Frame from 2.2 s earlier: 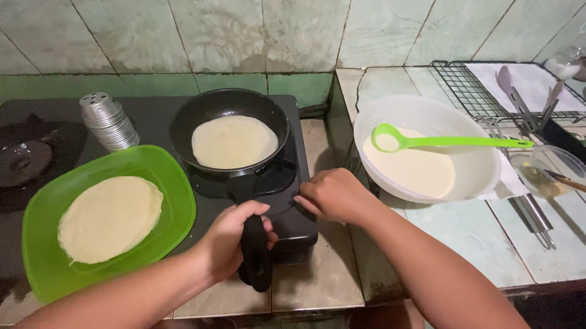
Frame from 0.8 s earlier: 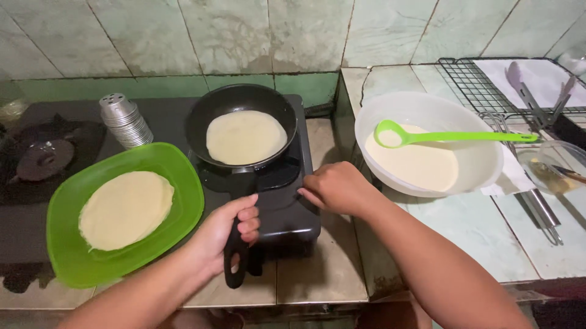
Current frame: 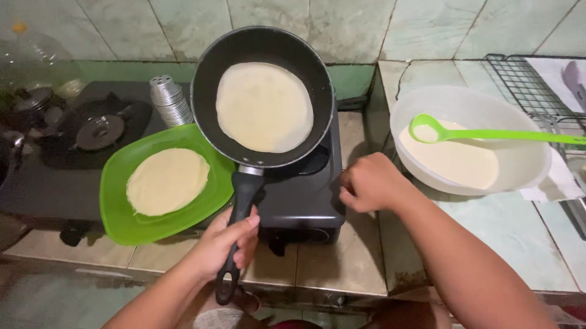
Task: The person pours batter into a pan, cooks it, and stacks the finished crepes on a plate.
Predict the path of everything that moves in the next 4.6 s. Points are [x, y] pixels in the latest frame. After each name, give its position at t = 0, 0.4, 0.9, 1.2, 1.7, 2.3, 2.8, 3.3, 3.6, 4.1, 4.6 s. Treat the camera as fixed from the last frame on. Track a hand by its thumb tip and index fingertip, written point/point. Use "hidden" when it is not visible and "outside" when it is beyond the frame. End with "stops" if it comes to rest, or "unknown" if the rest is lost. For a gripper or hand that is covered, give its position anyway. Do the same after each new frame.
black frying pan: [261, 105] [114, 117] [130, 158] [145, 171] [49, 110] [287, 93] [321, 106] [329, 110] [333, 116] [327, 120] [329, 129]
green plastic ladle: [485, 134] [485, 134] [485, 134] [485, 134] [485, 134] [482, 132] [506, 123] [505, 149] [508, 142] [503, 138] [509, 116]
thin cooked crepe: [265, 107] [121, 119] [173, 165] [196, 185] [175, 181] stops
left hand: [254, 221]/[250, 224] [144, 239]/[143, 240] [102, 274]/[83, 267] [109, 276]/[90, 266] [85, 250]/[57, 251] [281, 214]/[278, 219] [311, 204]/[307, 206] [312, 195]/[303, 201] [309, 197]/[300, 204] [301, 200]/[290, 209] [300, 204]/[288, 216]
right hand: [346, 192]/[356, 191] [340, 189]/[354, 188] [340, 189]/[352, 187] [340, 188]/[350, 188] [338, 184]/[353, 184] [508, 142]/[507, 121] [528, 133]/[516, 124] [524, 154]/[517, 146] [530, 149]/[527, 138] [531, 140]/[530, 134] [542, 118]/[545, 114]

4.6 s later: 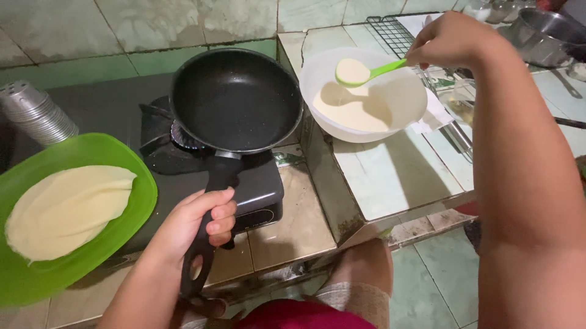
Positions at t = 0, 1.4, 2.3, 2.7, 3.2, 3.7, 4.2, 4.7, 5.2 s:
black frying pan: [235, 108] [239, 117] [208, 123] [192, 118] [189, 105] [182, 96] [172, 92] [169, 91] [167, 88]
green plastic ladle: [389, 68] [385, 62] [264, 72] [233, 70] [244, 87] [253, 76] [246, 56] [230, 41] [204, 27]
left hand: [226, 192]/[215, 208] [235, 197]/[221, 216] [216, 204]/[202, 224] [201, 213]/[203, 218] [188, 200]/[169, 222] [185, 181]/[168, 206] [197, 167]/[184, 190] [194, 173]/[191, 184] [203, 186]/[206, 187]
right hand: [411, 64]/[413, 61] [406, 57]/[407, 54] [285, 71]/[288, 64] [256, 65]/[255, 60] [265, 84]/[257, 81] [277, 76]/[277, 75] [271, 57]/[269, 57] [257, 47]/[255, 47] [238, 30]/[236, 29]

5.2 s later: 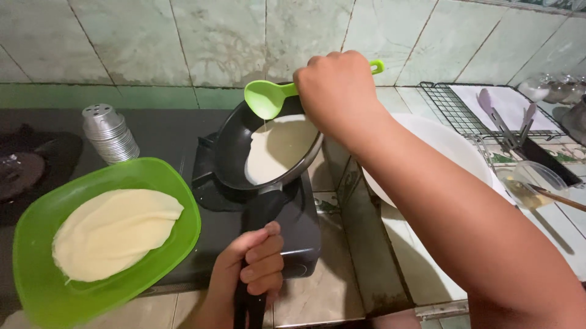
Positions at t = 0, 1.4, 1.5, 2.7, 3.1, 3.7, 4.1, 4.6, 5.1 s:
black frying pan: [267, 146] [254, 129] [254, 134] [248, 156] [242, 156] stops
green plastic ladle: [295, 90] [331, 103] [327, 118] [435, 166] [426, 167] [415, 166] stops
left hand: [262, 230]/[266, 233] [251, 236]/[244, 243] [247, 232]/[240, 240] [255, 222]/[244, 237] [237, 214]/[261, 231] [62, 251]/[65, 225] [127, 204]/[138, 185] [146, 195]/[156, 189] [126, 192]/[134, 187]
right hand: [319, 93]/[318, 92] [354, 105]/[346, 98] [350, 120]/[342, 112] [450, 171]/[449, 162] [441, 175]/[441, 167] outside [157, 246]/[163, 235] [152, 223]/[163, 222] [151, 223]/[158, 212]

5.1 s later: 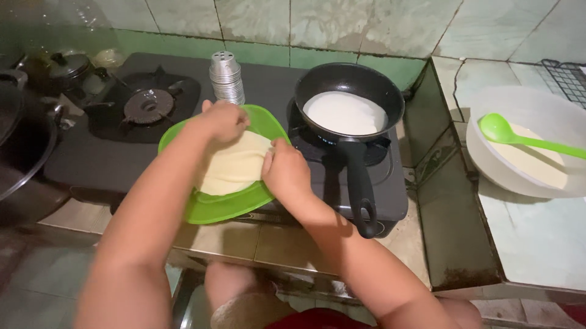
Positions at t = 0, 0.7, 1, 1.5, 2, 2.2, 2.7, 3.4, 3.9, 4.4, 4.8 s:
thin cooked crepe: [238, 163] [236, 163] [236, 163] [237, 161] [231, 161] [229, 161] [230, 157] [232, 157] [231, 156] [224, 157] [220, 156]
left hand: [244, 128]/[247, 126] [242, 132]/[241, 130] [245, 129]/[244, 126] [246, 130]/[245, 127] [243, 129]/[243, 125] [237, 123]/[239, 117] [203, 169]/[204, 152] [219, 175]/[221, 164] [215, 163]/[215, 156] [209, 159]/[209, 155] [202, 167]/[201, 157]
right hand: [268, 154]/[273, 146] [265, 153]/[274, 134] [265, 153]/[274, 135] [266, 158]/[274, 138] [257, 134]/[261, 127] [255, 132]/[260, 134] [247, 185]/[248, 169] [247, 166]/[246, 161] [249, 157]/[250, 155] [235, 166]/[231, 154] [229, 161]/[231, 159]

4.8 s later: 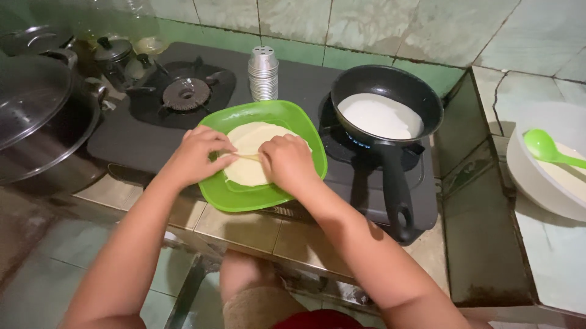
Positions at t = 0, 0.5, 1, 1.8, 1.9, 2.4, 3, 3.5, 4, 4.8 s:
thin cooked crepe: [252, 151] [260, 150] [261, 151] [261, 150] [261, 150] [266, 144] [251, 144] [254, 153] [251, 150] [246, 156]
green square plastic plate: [261, 156] [261, 156] [261, 156] [261, 156] [261, 156] [261, 156] [261, 156] [261, 156] [258, 155] [246, 156]
left hand: [235, 160]/[233, 150] [253, 126]/[254, 121] [248, 144]/[252, 137] [244, 140]/[245, 124] [244, 140]/[243, 126] [247, 128]/[249, 116] [225, 112]/[228, 100] [235, 126]/[241, 118] [211, 134]/[213, 124] [220, 199]/[215, 183]
right hand: [261, 156]/[263, 154] [279, 144]/[281, 143] [277, 135]/[272, 124] [269, 129]/[269, 125] [269, 127]/[272, 123] [276, 117]/[281, 110] [261, 111]/[262, 106] [274, 123]/[276, 121] [251, 160]/[252, 155] [282, 162]/[281, 154]

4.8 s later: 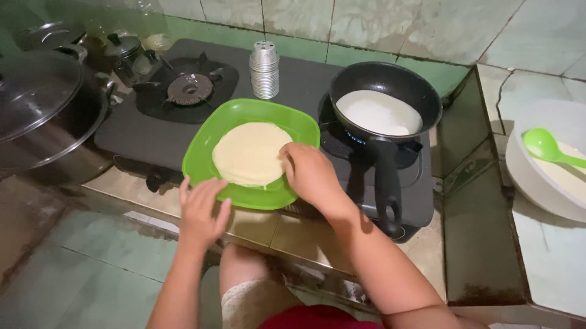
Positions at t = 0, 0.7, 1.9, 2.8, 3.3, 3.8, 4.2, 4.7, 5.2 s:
thin cooked crepe: [252, 154] [262, 152] stops
green square plastic plate: [252, 154] [263, 156] stops
left hand: [227, 196]/[222, 180] [257, 184]/[255, 170] [260, 177]/[257, 170] [255, 201]/[257, 180] [227, 181]/[229, 164] [220, 165]/[219, 146] [232, 149]/[228, 143] [231, 139]/[230, 131] [232, 144]/[228, 129]
right hand: [288, 160]/[286, 152] [286, 176]/[286, 169] [277, 169]/[279, 164] [297, 184]/[281, 177] [297, 177]/[293, 169] [299, 172]/[294, 156] [297, 173]/[293, 161] stops

